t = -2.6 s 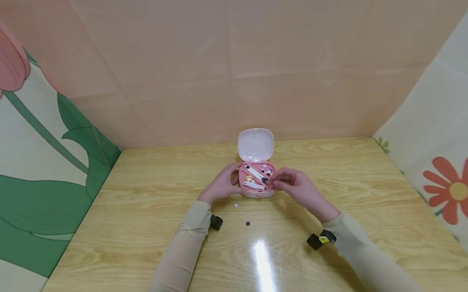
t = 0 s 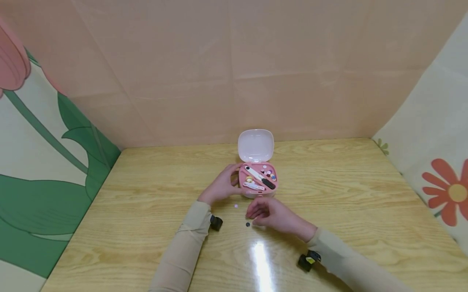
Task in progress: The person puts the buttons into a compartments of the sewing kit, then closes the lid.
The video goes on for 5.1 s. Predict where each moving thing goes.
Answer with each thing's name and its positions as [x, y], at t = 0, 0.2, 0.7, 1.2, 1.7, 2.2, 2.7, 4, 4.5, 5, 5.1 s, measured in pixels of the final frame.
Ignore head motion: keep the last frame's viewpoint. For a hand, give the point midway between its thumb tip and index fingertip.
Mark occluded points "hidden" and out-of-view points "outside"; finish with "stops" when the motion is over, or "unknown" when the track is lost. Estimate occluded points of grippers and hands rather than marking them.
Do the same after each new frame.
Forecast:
small black button: [248, 225] [248, 225] [248, 225] [247, 224] [248, 224] [250, 224] [254, 222] [266, 202] [273, 186] [276, 177] [276, 177]
right hand: [259, 219] [258, 220] [256, 222] [255, 222] [256, 223] [259, 220] [261, 219] [275, 197] [283, 181] [286, 173] [285, 172]

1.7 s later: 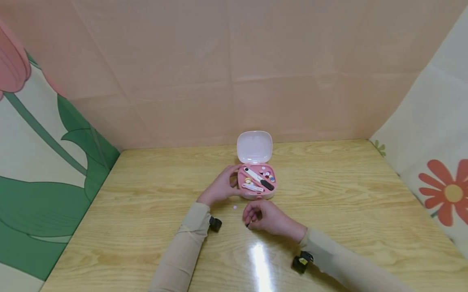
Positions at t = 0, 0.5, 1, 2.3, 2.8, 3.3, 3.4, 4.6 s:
small black button: [247, 225] [250, 225] [253, 223] [265, 203] [272, 187] [275, 178] stops
right hand: [255, 224] [258, 221] [261, 220] [274, 198] [282, 182] [285, 174] [284, 173] [282, 171]

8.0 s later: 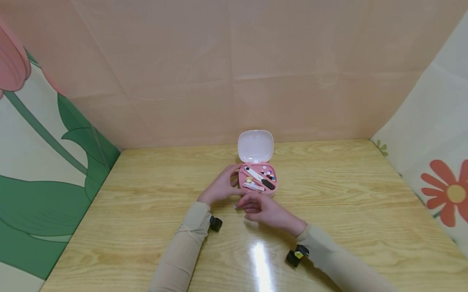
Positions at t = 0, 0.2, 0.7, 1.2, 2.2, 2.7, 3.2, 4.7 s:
small pale pink button: [235, 207] [235, 207] [239, 212] [242, 218] stops

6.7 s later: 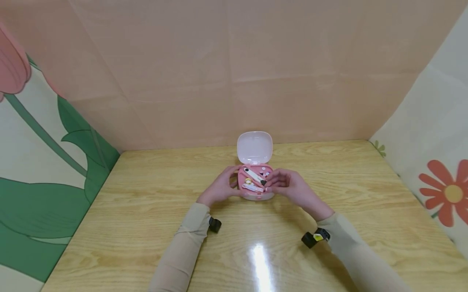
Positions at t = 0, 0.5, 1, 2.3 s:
small pale pink button: [266, 189] [275, 178] [274, 176] hidden
right hand: [276, 185] [282, 176] [282, 173] [283, 167]

